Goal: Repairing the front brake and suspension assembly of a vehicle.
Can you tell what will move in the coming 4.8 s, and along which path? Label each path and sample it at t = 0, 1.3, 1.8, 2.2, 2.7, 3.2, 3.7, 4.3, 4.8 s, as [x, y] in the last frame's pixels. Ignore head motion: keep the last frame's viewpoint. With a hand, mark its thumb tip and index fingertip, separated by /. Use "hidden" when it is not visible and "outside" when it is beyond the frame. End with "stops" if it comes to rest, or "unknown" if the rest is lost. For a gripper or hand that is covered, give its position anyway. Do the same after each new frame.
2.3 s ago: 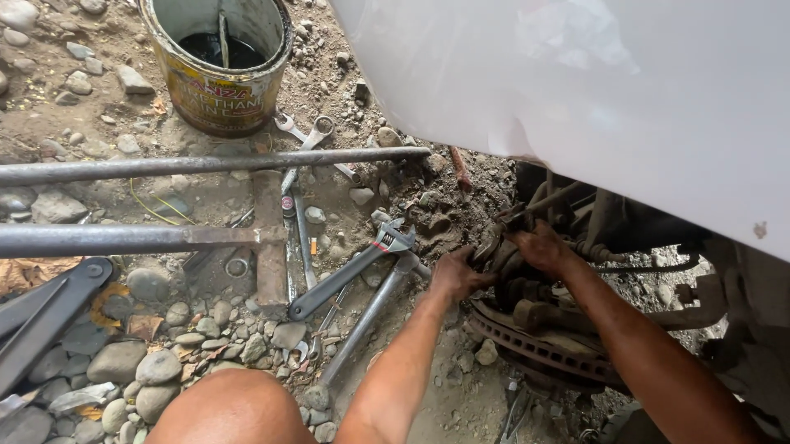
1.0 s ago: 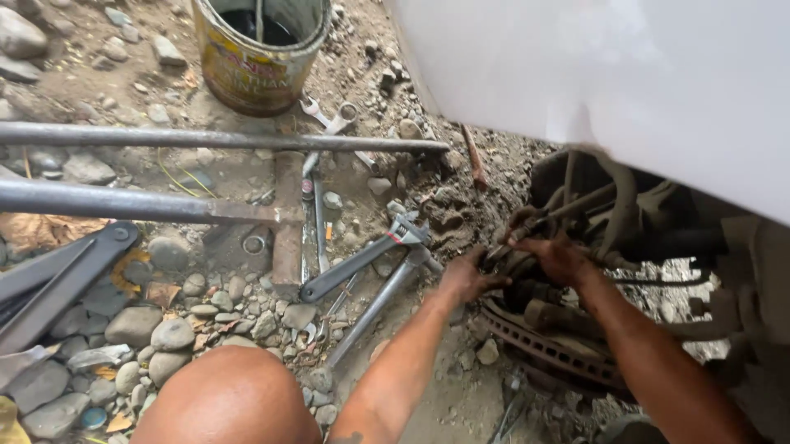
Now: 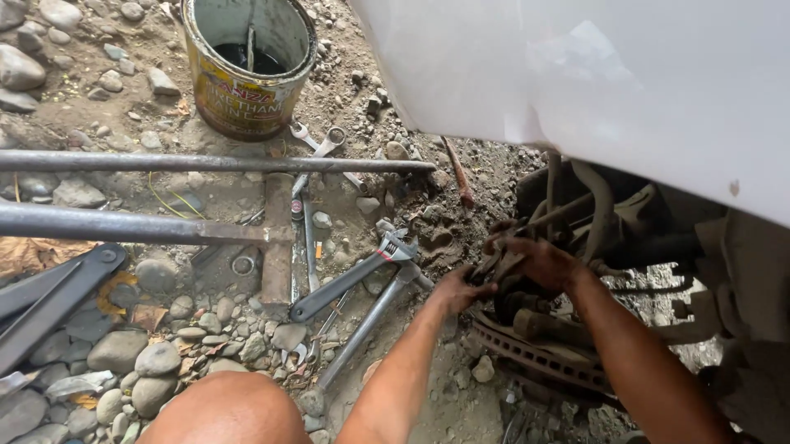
large silver combination wrench: [488, 263] [475, 249] [461, 226] [483, 215] [521, 238] [538, 258] [516, 247] [506, 259] [462, 269]
rusty vented brake rotor and hub assembly: [538, 359] [538, 359] [538, 359] [538, 359] [544, 370] [541, 372] [543, 369] [570, 379] [583, 386]
left hand: [500, 289]/[484, 281] [486, 266]/[466, 259] [463, 234]/[466, 239] [494, 229]/[491, 237] [515, 253]/[513, 267] [528, 271]/[521, 279] [510, 266]/[516, 266] [501, 267]/[494, 263] [477, 285]/[451, 273]
right hand: [501, 245]/[491, 235] [590, 197]/[583, 200] [591, 198]/[573, 201] [596, 208]/[581, 201] [584, 324]/[592, 318] [593, 352]/[593, 349] [591, 351]/[589, 349] [589, 344]/[583, 347] [614, 351]/[602, 343]

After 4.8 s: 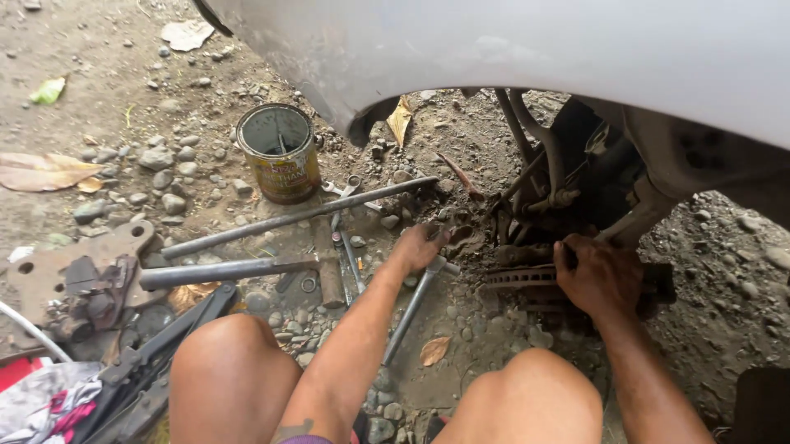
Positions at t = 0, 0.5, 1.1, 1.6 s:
large silver combination wrench: [442, 231] [422, 279] [396, 288] [396, 288]
left hand: [452, 237]/[441, 239] [445, 283]/[435, 280] [505, 214]/[488, 198] [512, 202]/[503, 185]
right hand: [559, 241]/[571, 246] [564, 241]/[570, 242] [557, 244]/[571, 245] [625, 195]/[636, 189]

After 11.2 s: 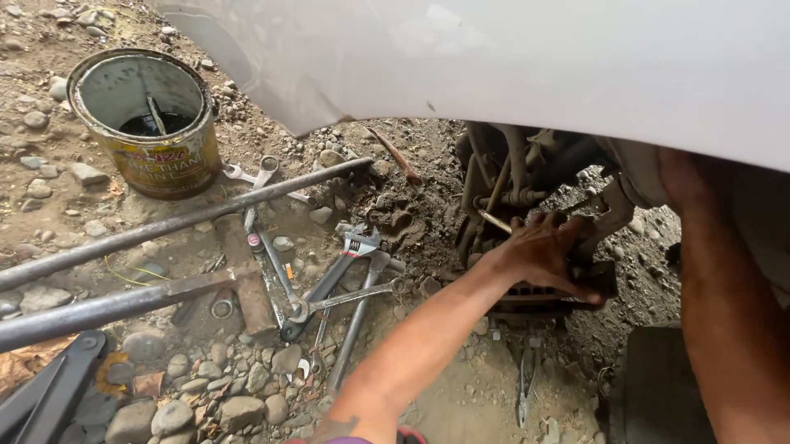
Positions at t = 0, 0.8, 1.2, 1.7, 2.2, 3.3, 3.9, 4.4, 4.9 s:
large silver combination wrench: [349, 297] [349, 297] [349, 297] [349, 297] [337, 299] [383, 232] [432, 223] stops
long slim steel wrench: [506, 228] [538, 244] [515, 247] [516, 224] [508, 229] [511, 240] [510, 249] stops
rusty vented brake rotor and hub assembly: [543, 295] [514, 324] stops
left hand: [606, 305]/[585, 232] [411, 237]/[417, 219] [401, 299]/[397, 278] [293, 285]/[291, 279] [331, 325]/[327, 305] [405, 256]/[404, 257] [448, 222]/[448, 229] [439, 224]/[428, 242] [454, 219]/[451, 211]

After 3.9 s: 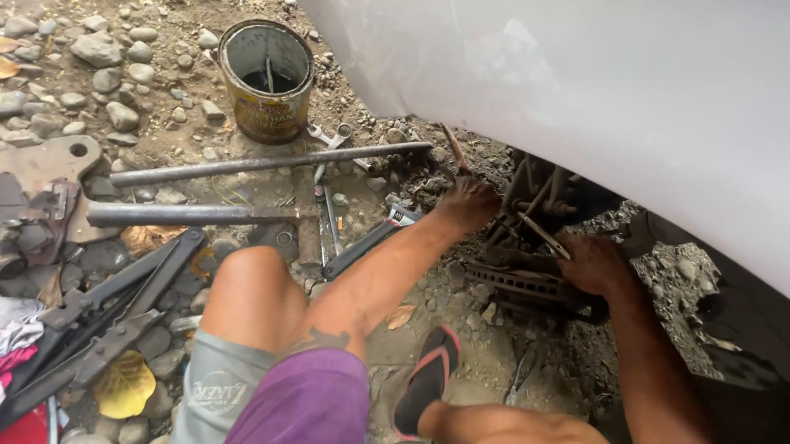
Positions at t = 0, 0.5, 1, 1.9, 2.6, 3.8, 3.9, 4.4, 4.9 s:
large silver combination wrench: [481, 203] [479, 202] [484, 201] [484, 180] [461, 153] [473, 167] [485, 187] [471, 158] [462, 179]
long slim steel wrench: [547, 237] [543, 235] [542, 237] [541, 221] [512, 205] [533, 221] [539, 235] [549, 228] [540, 228]
left hand: [496, 201]/[494, 208] [488, 200]/[474, 213] [502, 196]/[501, 189] [485, 181]/[483, 182] [459, 152]/[458, 156] [454, 151]/[456, 154] [458, 155]/[459, 158] [476, 169]/[475, 171] [464, 175]/[463, 182]
right hand: [561, 262]/[559, 241] [559, 260]/[554, 240] [559, 256]/[554, 237] [549, 252]/[551, 225] [513, 227]/[517, 223] [556, 257]/[553, 235] [558, 265]/[553, 242] [557, 248]/[559, 230] [548, 247]/[553, 231]

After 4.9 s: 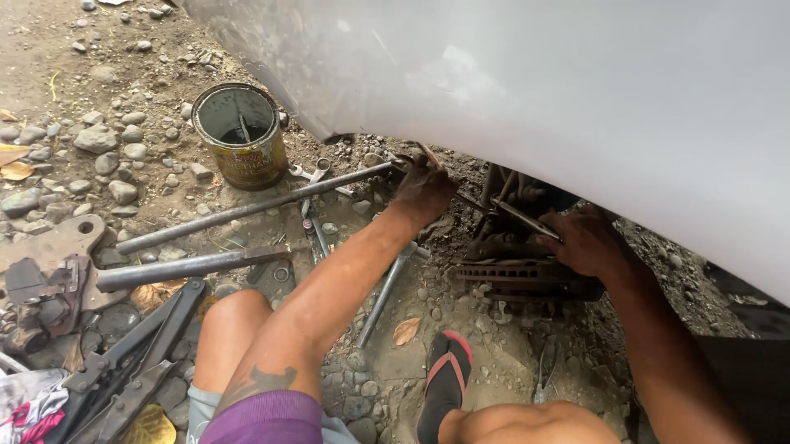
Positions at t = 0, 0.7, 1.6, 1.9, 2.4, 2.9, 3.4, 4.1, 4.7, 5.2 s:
steel-handled claw hammer: [386, 290] [386, 290] [397, 279] [397, 282] [398, 263] [399, 259] [435, 234] [428, 231] [399, 258] [390, 245]
large silver combination wrench: [444, 189] [464, 187] [466, 187] [472, 188] [471, 186] [466, 182] [463, 171] [468, 184] [469, 182] [468, 176]
long slim steel wrench: [530, 221] [499, 209] hidden hidden hidden hidden hidden hidden hidden hidden
left hand: [441, 185]/[444, 192] [460, 196]/[459, 200] [401, 294]/[396, 283] [400, 294]/[386, 285] [412, 289]/[404, 278] [421, 260]/[412, 255] [466, 234]/[451, 227] [455, 235]/[442, 224] [417, 256]/[408, 248] [406, 233]/[401, 234]
right hand: [541, 238]/[543, 221] [486, 217]/[484, 210] [482, 211]/[500, 214] [484, 211]/[491, 197] [481, 206]/[497, 205] [476, 209]/[498, 203] [473, 200]/[486, 197] [480, 207]/[482, 202] stops

